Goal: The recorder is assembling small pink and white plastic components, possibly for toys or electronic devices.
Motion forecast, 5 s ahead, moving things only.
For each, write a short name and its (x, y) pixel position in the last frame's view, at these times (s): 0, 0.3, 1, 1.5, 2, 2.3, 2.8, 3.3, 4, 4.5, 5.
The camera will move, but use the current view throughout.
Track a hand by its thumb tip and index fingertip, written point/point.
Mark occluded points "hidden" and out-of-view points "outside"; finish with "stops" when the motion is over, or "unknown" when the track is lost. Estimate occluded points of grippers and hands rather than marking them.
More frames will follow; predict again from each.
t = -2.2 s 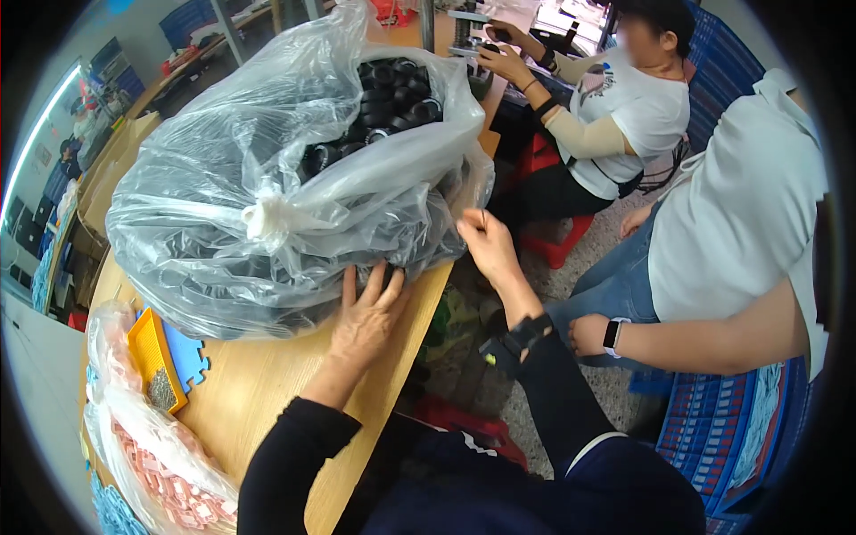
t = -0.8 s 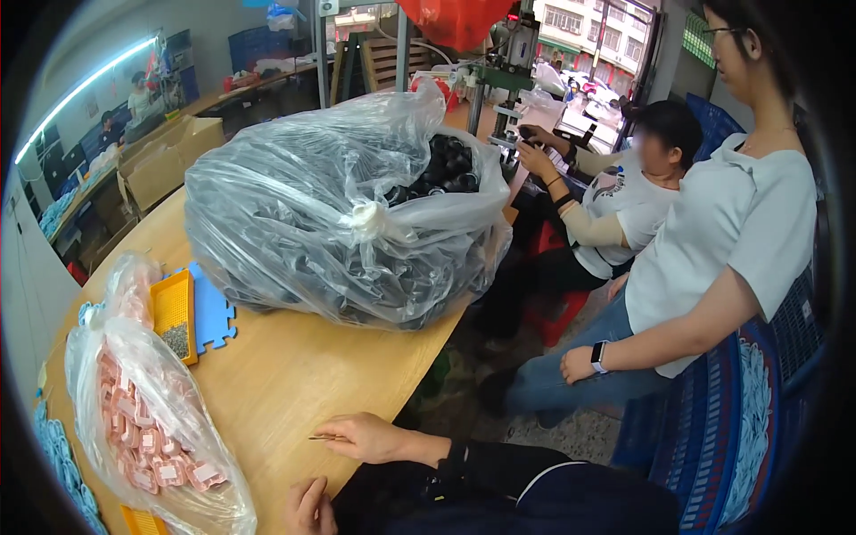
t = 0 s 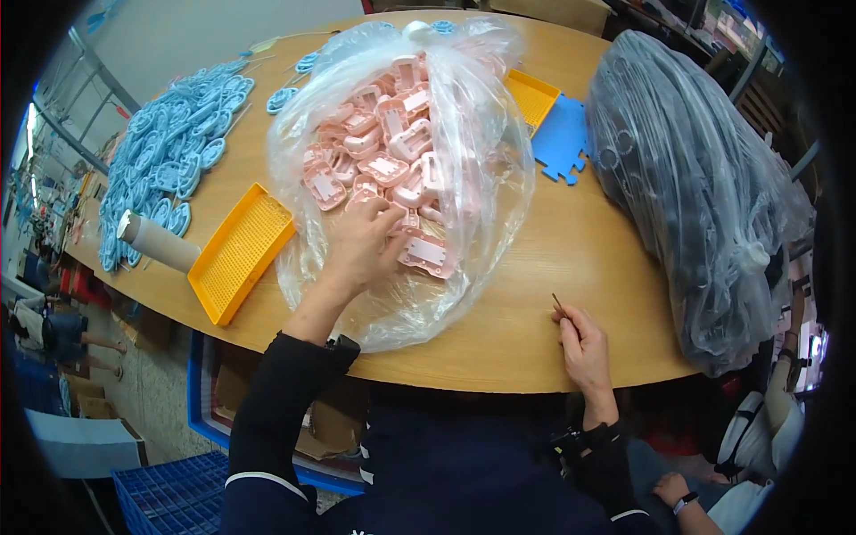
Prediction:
pink plastic casing: (425, 254) (429, 242) (493, 302) (555, 348) (557, 310) (577, 314) (568, 309) (559, 305) (552, 353) (552, 349) (534, 330)
thin metal pick tool: (560, 306) (568, 300) (507, 303) (583, 342) (635, 321) (635, 331) (636, 335) (567, 311) (568, 336) (568, 331) (549, 318)
left hand: (401, 241)/(401, 212) (419, 248)/(409, 220) (481, 316)/(484, 291) (531, 326)/(535, 303) (539, 296)/(537, 283) (547, 301)/(541, 288) (536, 307)/(536, 296) (543, 293)/(545, 287) (527, 343)/(536, 332) (528, 344)/(539, 323) (501, 325)/(509, 300)
right hand: (566, 321)/(561, 308) (568, 313)/(562, 303) (502, 318)/(491, 300) (575, 357)/(566, 344) (637, 331)/(643, 318) (636, 337)/(640, 328) (634, 340)/(638, 335) (562, 326)/(566, 300) (567, 346)/(562, 324) (567, 342)/(565, 319) (553, 334)/(555, 310)

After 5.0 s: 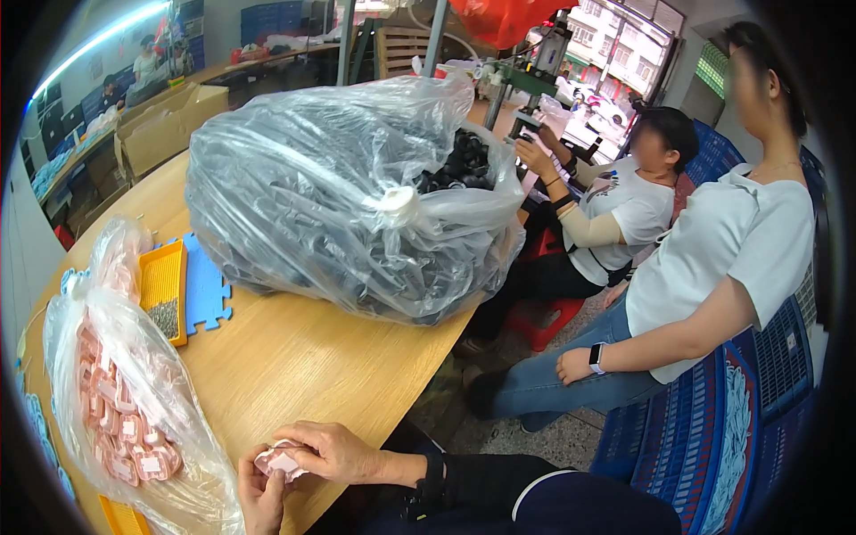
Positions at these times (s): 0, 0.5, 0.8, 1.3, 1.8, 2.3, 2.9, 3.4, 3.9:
pink plastic casing: (282, 461) (282, 449) (271, 455) (210, 485) (204, 472) (204, 486) (203, 491) (213, 502) (210, 502)
thin metal pick tool: (281, 445) (291, 411) (277, 419) (233, 438) (198, 451) hidden hidden (208, 502) (203, 498)
left hand: (275, 470)/(265, 446) (271, 463)/(263, 439) (249, 463)/(252, 445) (195, 494)/(190, 476) (193, 482)/(187, 465) (194, 486)/(182, 466) (183, 493)/(186, 468) (176, 505)/(183, 474) (182, 504)/(181, 477)
right hand: (295, 452)/(280, 435) (287, 430)/(275, 422) (275, 437)/(262, 425) (208, 464)/(196, 452) (206, 459)/(199, 446) (202, 477)/(199, 471) (236, 501)/(208, 496) (225, 493)/(199, 489) (227, 490)/(195, 485)

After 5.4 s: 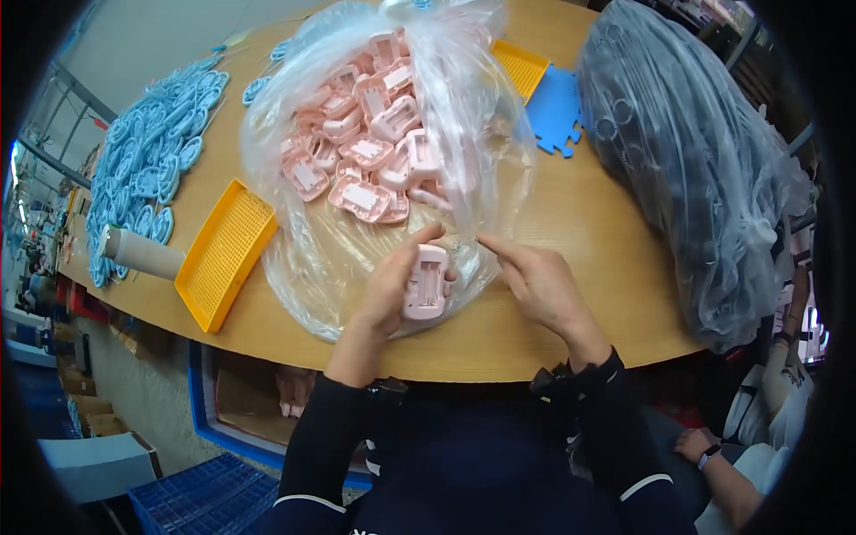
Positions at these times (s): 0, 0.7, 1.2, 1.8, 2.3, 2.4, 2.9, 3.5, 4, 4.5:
pink plastic casing: (425, 281) (427, 291) (420, 298) (418, 305) (420, 307) (419, 308) (425, 312) (420, 313) (412, 319) (431, 326)
thin metal pick tool: hidden hidden (452, 287) (456, 290) hidden hidden hidden (436, 287) (452, 290) (452, 266)
left hand: (422, 243)/(441, 235) (396, 253)/(426, 235) (396, 249)/(430, 241) (398, 257)/(439, 253) (394, 260)/(441, 258) (394, 261)/(440, 258) (401, 267)/(439, 261) (394, 270)/(436, 262) (426, 284)/(432, 274) (436, 285)/(443, 285)
right hand: (501, 264)/(483, 241) (457, 298)/(435, 258) (473, 297)/(439, 272) (486, 297)/(448, 287) (477, 302)/(443, 284) (476, 303)/(444, 285) (480, 310)/(448, 285) (472, 297)/(449, 280) (476, 295)/(449, 278) (452, 290)/(454, 290)

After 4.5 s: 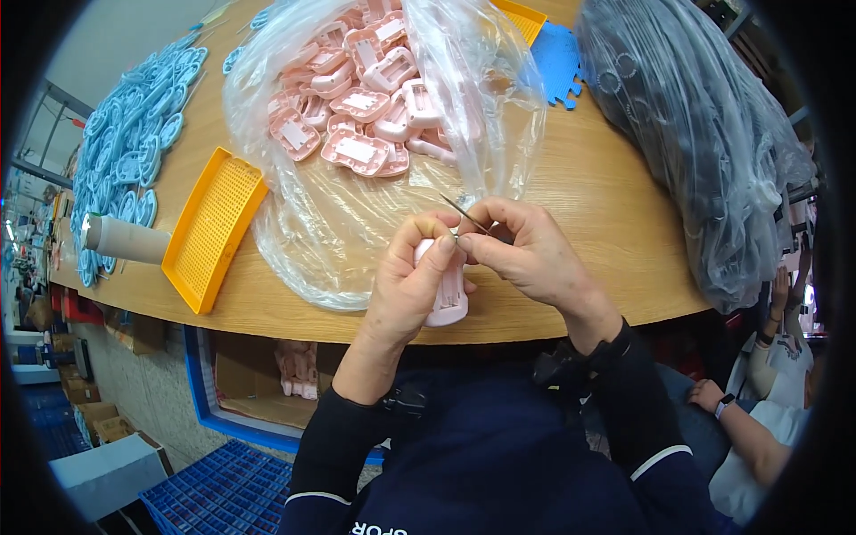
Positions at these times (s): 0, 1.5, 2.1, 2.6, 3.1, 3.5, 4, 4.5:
pink plastic casing: (444, 282) (459, 283) (459, 290) (462, 281) (458, 273) (458, 272) (473, 282) (479, 251)
thin metal pick tool: (464, 214) (463, 249) (464, 250) (455, 248) (465, 262) (477, 243) (492, 221) (505, 200)
left hand: (449, 235)/(455, 236) (442, 239)/(463, 214) (452, 250)/(469, 224) (446, 235)/(467, 218) (444, 228)/(470, 211) (439, 222)/(472, 206) (462, 250)/(471, 210) (438, 234)/(457, 218)
right hand: (467, 240)/(467, 241) (482, 260)/(487, 248) (485, 262)/(484, 254) (483, 259)/(483, 243) (492, 270)/(484, 248) (513, 256)/(497, 238) (494, 256)/(485, 238) (514, 247)/(526, 220)

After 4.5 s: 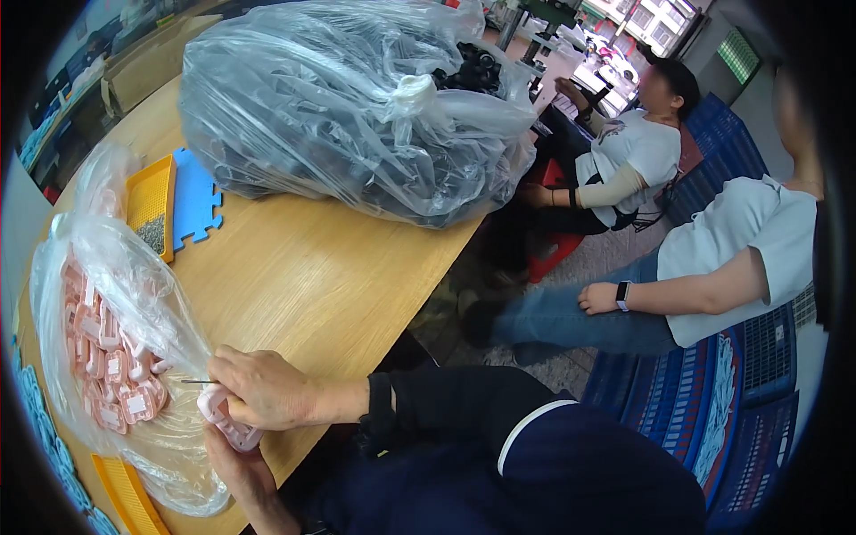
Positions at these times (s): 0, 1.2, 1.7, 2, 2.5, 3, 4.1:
pink plastic casing: (230, 417) (236, 468) (210, 491) (206, 467) (230, 425) (237, 417) (249, 417)
thin metal pick tool: (198, 381) (215, 438) (214, 423) (213, 414) (213, 399) (230, 391) (247, 370)
left hand: (203, 428)/(212, 399) (229, 469)/(224, 443) (189, 497)/(176, 469) (189, 471)/(173, 442) (221, 420)/(218, 404) (227, 412)/(232, 404) (249, 411)/(232, 388)
right hand: (235, 401)/(224, 376) (229, 447)/(218, 433) (202, 374)/(198, 370) (188, 370)/(182, 366) (233, 416)/(235, 406) (249, 403)/(239, 398) (258, 396)/(257, 397)

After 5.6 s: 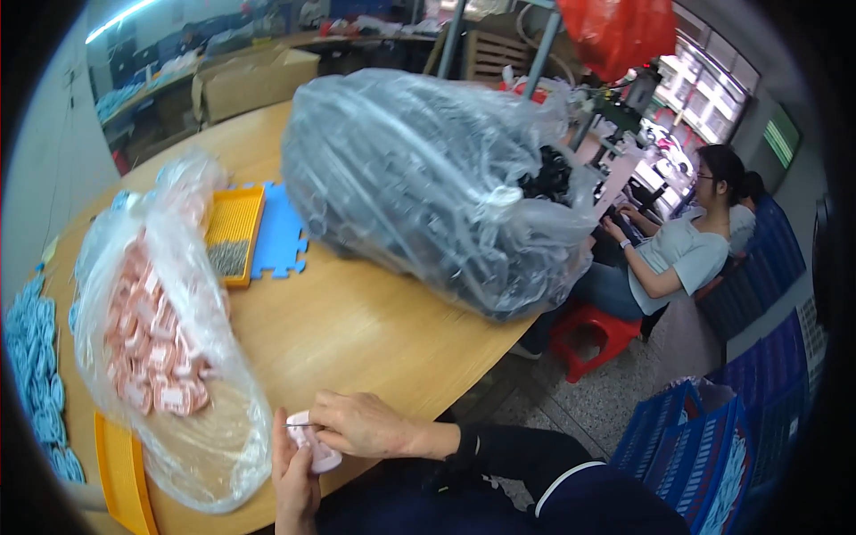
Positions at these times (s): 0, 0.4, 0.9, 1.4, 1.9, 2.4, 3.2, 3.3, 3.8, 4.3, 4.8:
pink plastic casing: (314, 441) (307, 433) (309, 439) (329, 440) (327, 443) (328, 444) (328, 450) (329, 451) (328, 439) (311, 477) outside
thin metal pick tool: (302, 424) (297, 407) (312, 406) (317, 399) (315, 408) (310, 426) (309, 421) (308, 427) (307, 411) (298, 459) hidden
small metal spring contact: hidden hidden (308, 431) (322, 419) (321, 424) hidden hidden hidden hidden hidden hidden
left hand: (308, 442)/(290, 410) (303, 429)/(303, 412) (308, 433)/(307, 438) (315, 442)/(299, 404) (313, 444)/(301, 406) (313, 445)/(303, 409) (323, 448)/(312, 406) (327, 451)/(316, 408) (316, 437)/(326, 420) (310, 476)/(313, 454) outside
right hand: (320, 431)/(317, 420) (306, 418)/(309, 409) (316, 430)/(311, 428) (329, 414)/(328, 409) (334, 417)/(328, 412) (329, 425)/(331, 420) (325, 425)/(315, 416) (328, 429)/(317, 420) (333, 419)/(322, 406) (314, 463)/(300, 447) (198, 409)/(178, 375)

